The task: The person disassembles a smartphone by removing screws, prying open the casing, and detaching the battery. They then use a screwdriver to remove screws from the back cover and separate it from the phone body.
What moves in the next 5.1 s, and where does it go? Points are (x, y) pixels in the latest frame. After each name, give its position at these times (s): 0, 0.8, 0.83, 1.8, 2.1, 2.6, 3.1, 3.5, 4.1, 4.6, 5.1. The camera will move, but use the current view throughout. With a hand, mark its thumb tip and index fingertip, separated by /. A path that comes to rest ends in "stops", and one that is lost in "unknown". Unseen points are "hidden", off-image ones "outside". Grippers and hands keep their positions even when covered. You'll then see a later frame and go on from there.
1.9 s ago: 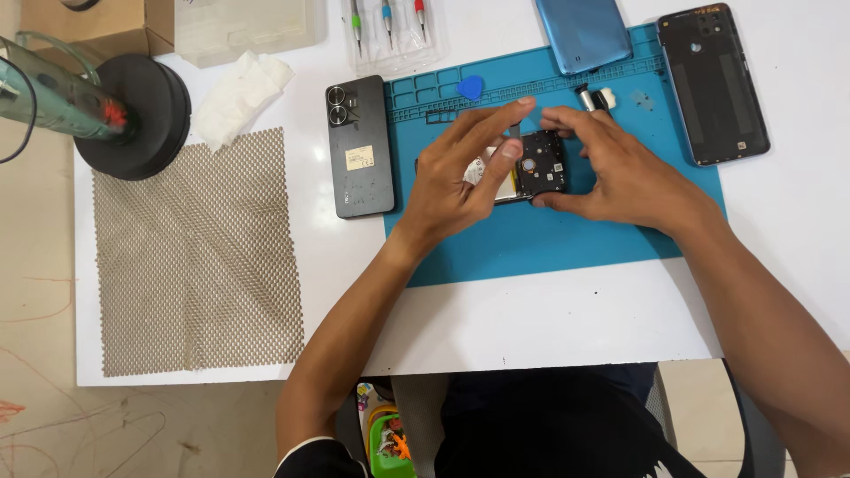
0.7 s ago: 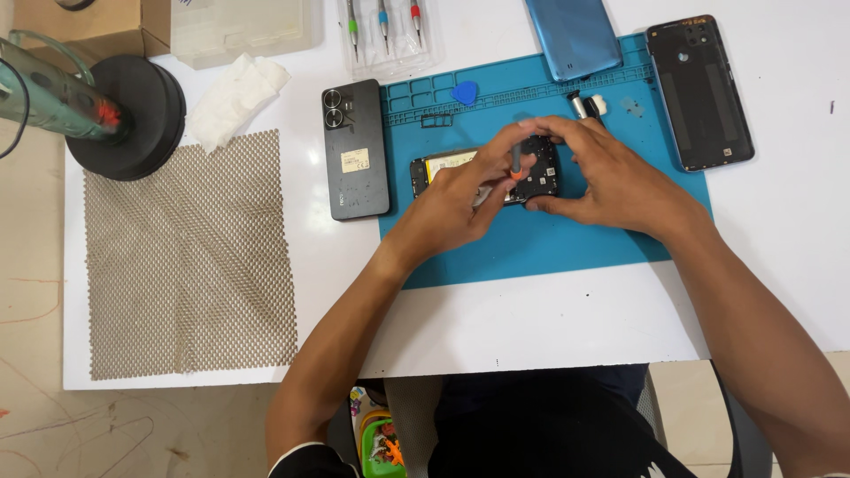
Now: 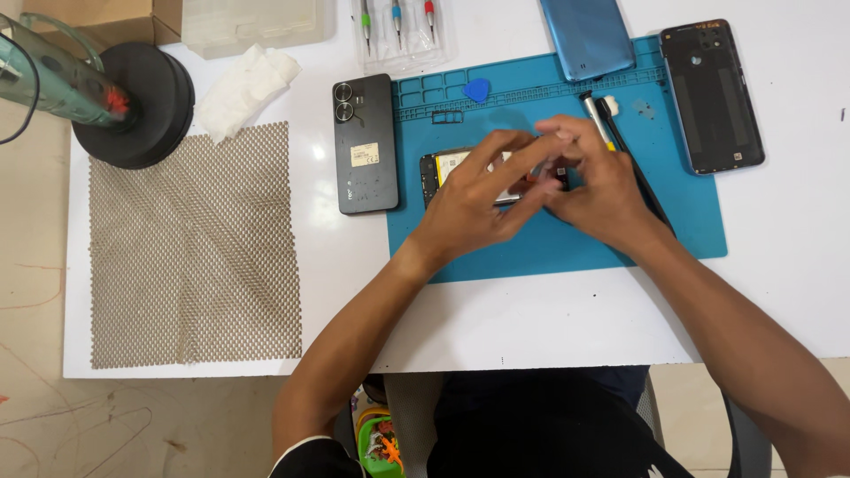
left hand: (551, 194)/(558, 145) (533, 187)/(533, 126) (532, 187)/(534, 127) (522, 179)/(542, 128) (521, 177)/(537, 125) (519, 179)/(534, 122) (532, 189)/(526, 125) (525, 195)/(535, 138) (537, 190)/(548, 140) stops
right hand: (533, 187)/(543, 121) (534, 173)/(532, 124) (534, 172)/(532, 123) (541, 101)/(539, 72) (576, 114)/(582, 81) (563, 164)/(564, 129) (563, 179)/(553, 144) (564, 178)/(555, 144) (534, 200)/(546, 143) (531, 195)/(550, 149) (539, 192)/(565, 163)

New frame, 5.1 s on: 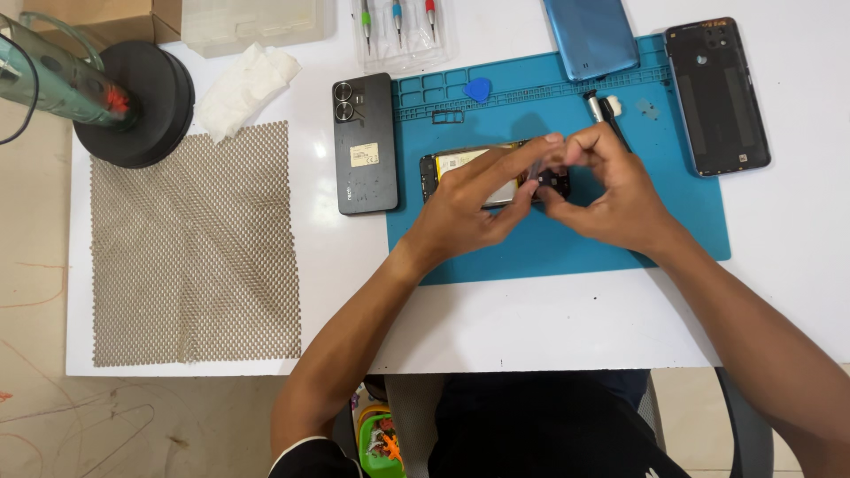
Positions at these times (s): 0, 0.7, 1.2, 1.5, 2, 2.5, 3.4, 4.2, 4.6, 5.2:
silver screwdriver with orange band: (537, 169) (539, 154) (567, 169) (574, 172) (572, 155) (579, 165) (578, 146) (578, 151) (575, 160) (578, 149)
left hand: (540, 190)/(553, 138) (554, 184)/(539, 117) (566, 199)/(579, 143) (573, 190)/(594, 138) (571, 189)/(587, 119) (589, 196)/(612, 134) (579, 186)/(597, 101) (583, 180)/(602, 112) (584, 182)/(600, 123) (591, 175)/(598, 114)
right hand: (541, 193)/(567, 164) (583, 157)/(592, 130) (581, 183)/(574, 138) (559, 188)/(583, 136) (578, 190)/(600, 137) (572, 196)/(595, 135) (592, 175)/(596, 138) (591, 177)/(595, 139) (583, 192)/(588, 130) (577, 172)/(605, 124)

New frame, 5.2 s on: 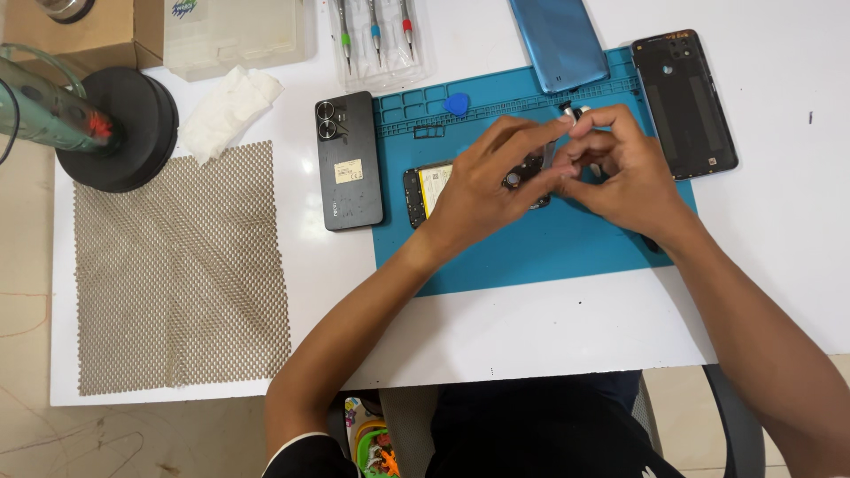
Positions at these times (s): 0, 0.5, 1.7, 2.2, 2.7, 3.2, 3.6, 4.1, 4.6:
silver screwdriver with orange band: (549, 157) (553, 154) (541, 150) (544, 152) (544, 149) (545, 150) (538, 141) (525, 130) (469, 118)
left hand: (563, 180)/(563, 123) (562, 172)/(575, 120) (551, 177)/(560, 113) (552, 167)/(556, 124) (550, 175)/(564, 116) (558, 173)/(567, 119) (549, 168)/(551, 107) (539, 155)/(538, 88) (491, 140)/(443, 68)
right hand: (553, 179)/(574, 133) (551, 194)/(568, 130) (559, 174)/(559, 134) (539, 172)/(560, 126) (546, 177)/(558, 137) (537, 188)/(555, 126) (568, 167)/(567, 126) (569, 159)/(567, 125) (532, 181)/(550, 135)

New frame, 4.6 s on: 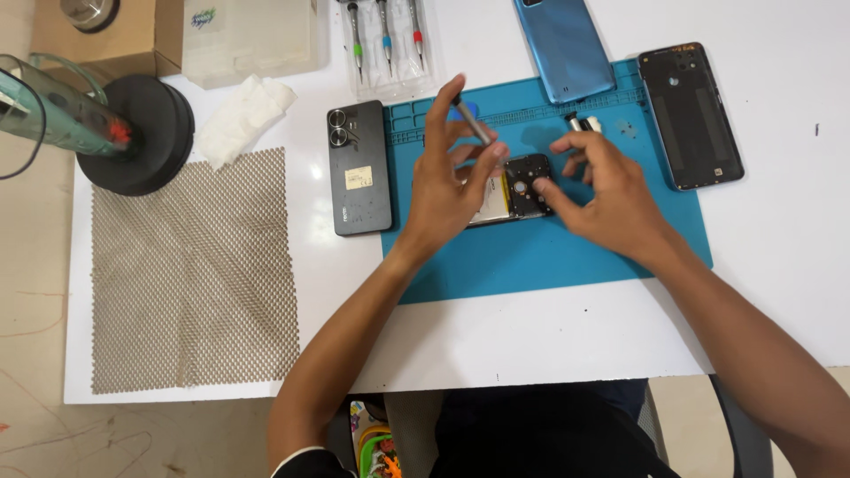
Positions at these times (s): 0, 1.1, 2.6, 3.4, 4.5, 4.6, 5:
silver screwdriver with orange band: (478, 127) (461, 152) (419, 155) (464, 121) (450, 158) stops
black motherboard cover plate: (530, 185) (527, 187) (499, 114) stops
left hand: (499, 150)/(454, 79) (490, 162)/(442, 117) (478, 151)/(419, 109) (448, 140)/(448, 116) (474, 207)/(458, 168) (480, 227)/(459, 167) (480, 248)/(458, 167)
right hand: (539, 191)/(557, 146) (512, 215)/(533, 159) (488, 142)/(523, 95) (611, 154)/(617, 147) (484, 130)/(491, 119) (461, 124)/(476, 103) (457, 124)/(465, 112)

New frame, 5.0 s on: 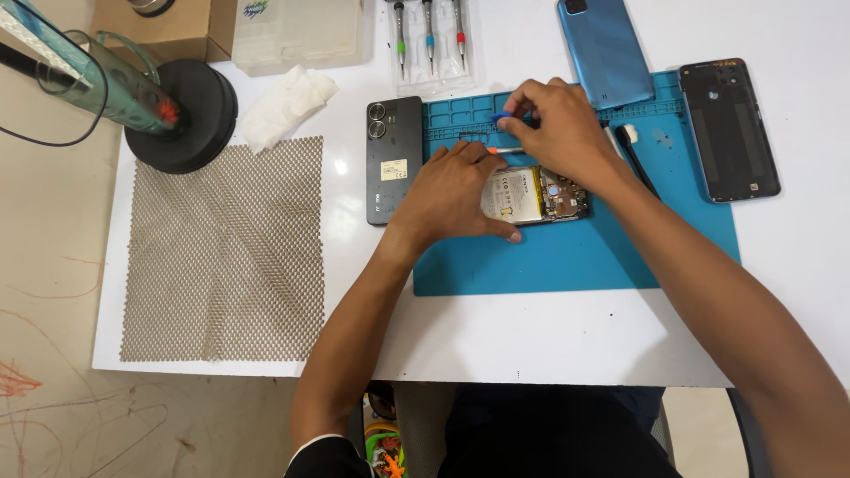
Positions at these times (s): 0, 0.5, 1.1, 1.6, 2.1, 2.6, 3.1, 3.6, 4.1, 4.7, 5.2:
opened smartphone body: (515, 195) (522, 194) (524, 194) (531, 189) (552, 176) (550, 154) (560, 156) (552, 156) (552, 156) (556, 158) (548, 171)
blue pry pick: (502, 119) (577, 175) (569, 193) (582, 178) (597, 163) (597, 161) (602, 163) (598, 160) (599, 161) (593, 172) (646, 138)
white phone battery with yellow edge: (509, 195) (519, 193) (526, 191) (532, 188) (550, 189) (559, 172) (570, 173) (560, 173) (562, 175) (564, 171) (548, 178)
left hand: (514, 247)/(498, 166) (525, 238)/(504, 169) (530, 242)/(510, 167) (541, 230)/(522, 165) (538, 174)/(532, 156) (544, 172)/(527, 140) (556, 181)/(537, 146) (547, 174)/(529, 141) (544, 173)/(530, 136) (586, 208)/(537, 124) (544, 219)/(528, 124)
right hand: (500, 124)/(510, 112) (581, 175)/(580, 162) (575, 198)/(578, 182) (581, 185)/(586, 163) (598, 171)/(601, 149) (594, 168)/(609, 157) (596, 170)/(611, 161) (604, 158)/(603, 154) (602, 158)/(601, 154) (593, 172)/(591, 164) (654, 131)/(654, 127)

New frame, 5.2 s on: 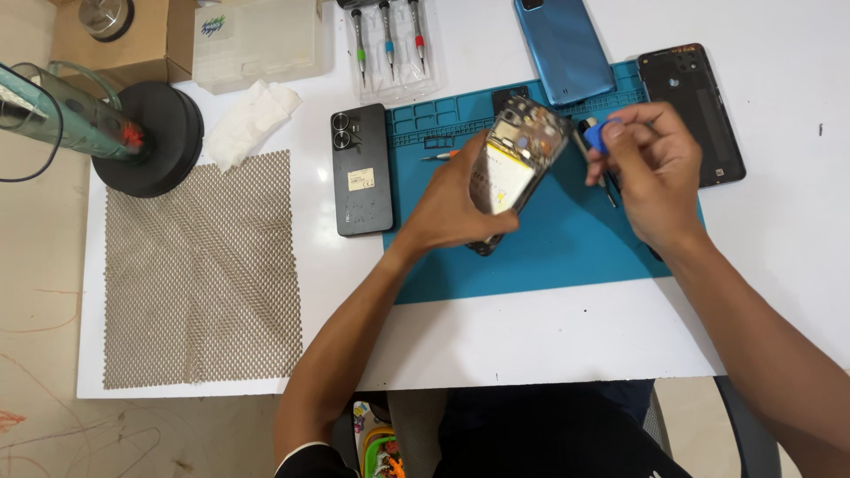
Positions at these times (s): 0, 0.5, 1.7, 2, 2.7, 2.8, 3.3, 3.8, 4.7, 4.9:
silver screwdriver with orange band: (449, 155) (449, 155) (449, 155) (449, 155) (449, 155) (449, 155) (449, 155) (449, 155) (450, 123) (432, 143)
opened smartphone body: (510, 174) (515, 216) (507, 217) stops
blue pry pick: (599, 135) (598, 135) (569, 156) (547, 175) (548, 181) (541, 186) (543, 144) (495, 113) (489, 121) (489, 121)
white phone battery with yellow edge: (502, 183) (511, 220) (493, 132) (519, 149) (522, 136) (511, 136) (455, 93) (462, 102) (461, 111) (461, 111)
left hand: (513, 221)/(490, 128) (500, 267)/(532, 175) (473, 149)/(479, 133) (500, 172)/(502, 143) (518, 177)/(521, 138) (517, 180)/(515, 138) (448, 117)/(446, 100) (453, 122)/(433, 105) (454, 138)/(448, 128) (442, 139)/(430, 118)
right hand: (609, 127)/(610, 122) (608, 126)/(608, 125) (578, 151)/(576, 146) (556, 173)/(550, 169) (553, 179)/(546, 177) (551, 187)/(544, 188) (552, 146)/(550, 135) (499, 107)/(508, 100) (524, 244)/(520, 173) (521, 246)/(514, 180)

